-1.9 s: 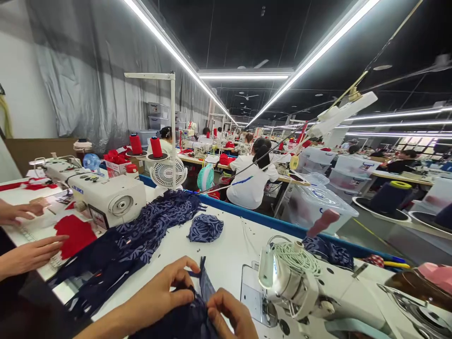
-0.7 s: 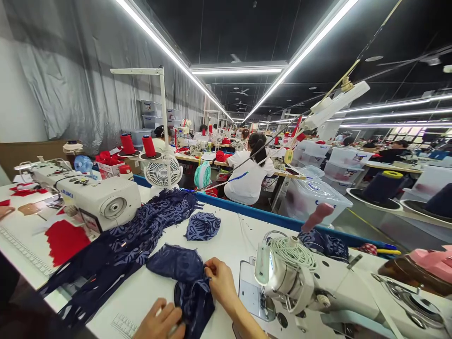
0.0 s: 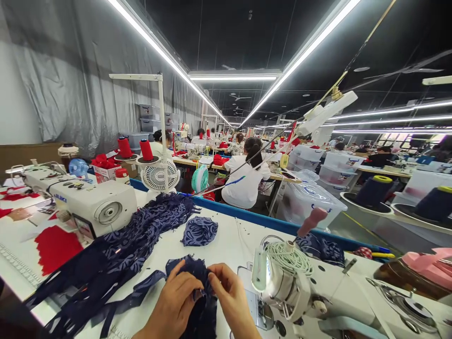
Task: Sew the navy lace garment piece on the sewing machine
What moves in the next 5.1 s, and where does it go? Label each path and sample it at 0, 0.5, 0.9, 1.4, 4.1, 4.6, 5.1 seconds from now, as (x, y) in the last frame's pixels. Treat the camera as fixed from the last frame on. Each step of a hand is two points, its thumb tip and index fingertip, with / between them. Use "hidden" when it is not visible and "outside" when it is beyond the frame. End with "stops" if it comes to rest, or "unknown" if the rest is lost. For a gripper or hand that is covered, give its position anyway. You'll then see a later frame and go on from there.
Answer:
navy lace bra piece: (196, 294) (196, 298) (196, 302) (199, 315) outside outside outside
left hand: (193, 287)/(203, 290) (200, 282)/(198, 293) (200, 297)/(209, 273) (206, 288)/(207, 296) (231, 327)/outside (226, 326)/(223, 335) (225, 314)/(224, 323)
right hand: (209, 270)/(206, 274) (209, 278)/(203, 276) (208, 285)/(205, 285) (213, 291)/(210, 298) unknown

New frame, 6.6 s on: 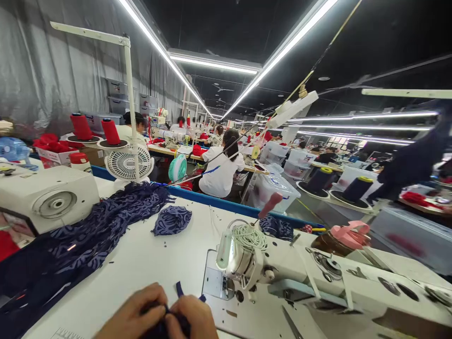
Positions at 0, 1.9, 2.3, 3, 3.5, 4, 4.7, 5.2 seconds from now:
navy lace bra piece: (168, 324) (185, 282) (183, 286) (183, 286) (186, 284) (185, 285) (184, 286) (188, 279)
left hand: (165, 298)/(161, 307) (219, 317)/(220, 311) (220, 314)/(222, 308) (217, 314)/(225, 301) (220, 329)/(225, 305) (222, 334)/(226, 303) (222, 331)/(225, 301) (221, 319)/(230, 295)

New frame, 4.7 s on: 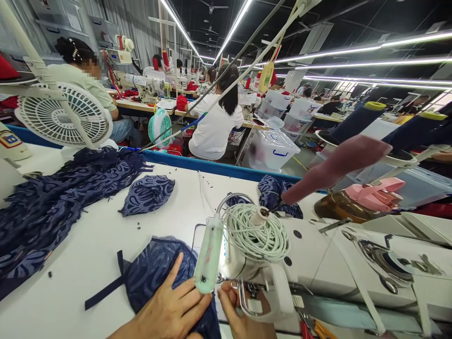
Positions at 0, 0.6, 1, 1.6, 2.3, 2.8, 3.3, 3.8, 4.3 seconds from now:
navy lace bra piece: (162, 277) (167, 268) (168, 263) (169, 260) (173, 261) (169, 262) (171, 263) (170, 266) (174, 274)
left hand: outside/(213, 293) (208, 321)/(220, 288) (210, 312)/(217, 285) (214, 303)/(216, 281) (213, 298)/(219, 280) (210, 296)/(218, 280) (209, 298)/(216, 287) (205, 323)/(223, 295) (203, 296)/(210, 294)
right hand: (230, 300)/(220, 286) (229, 303)/(216, 286) (240, 308)/(227, 292) (239, 305)/(228, 292) (238, 306)/(225, 293) (253, 296)/(239, 294) (253, 295)/(239, 291) (218, 320)/(218, 319) (244, 309)/(228, 307)

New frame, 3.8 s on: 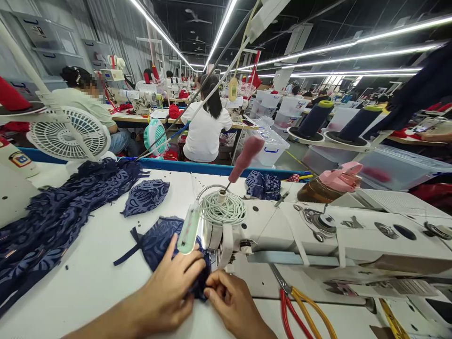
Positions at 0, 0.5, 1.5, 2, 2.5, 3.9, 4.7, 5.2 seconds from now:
navy lace bra piece: (167, 250) (170, 255) (169, 253) (171, 249) (172, 250) (175, 242) (160, 241) (144, 261)
left hand: (197, 291)/(211, 268) (194, 270)/(201, 269) (214, 294)/(212, 276) (197, 276)/(207, 271) (193, 280)/(205, 273) (189, 265)/(208, 263) (176, 259)/(191, 258) (166, 283)/(171, 280)
right hand: (208, 289)/(208, 289) (229, 278)/(215, 278) (216, 296)/(209, 287) (218, 287)/(207, 278) (220, 289)/(205, 275) (220, 291)/(205, 267) (255, 295)/(236, 281) unknown

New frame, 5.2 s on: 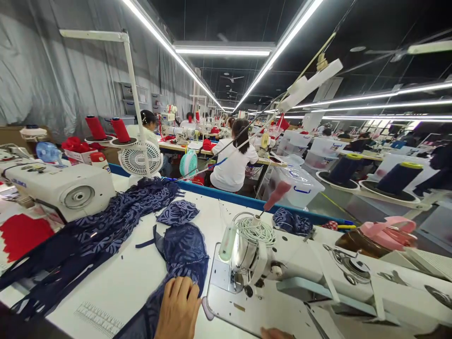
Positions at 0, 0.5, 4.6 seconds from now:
navy lace bra piece: (178, 268) (180, 290) (176, 317)
left hand: (194, 297)/(199, 295) (161, 304)/(154, 322) outside

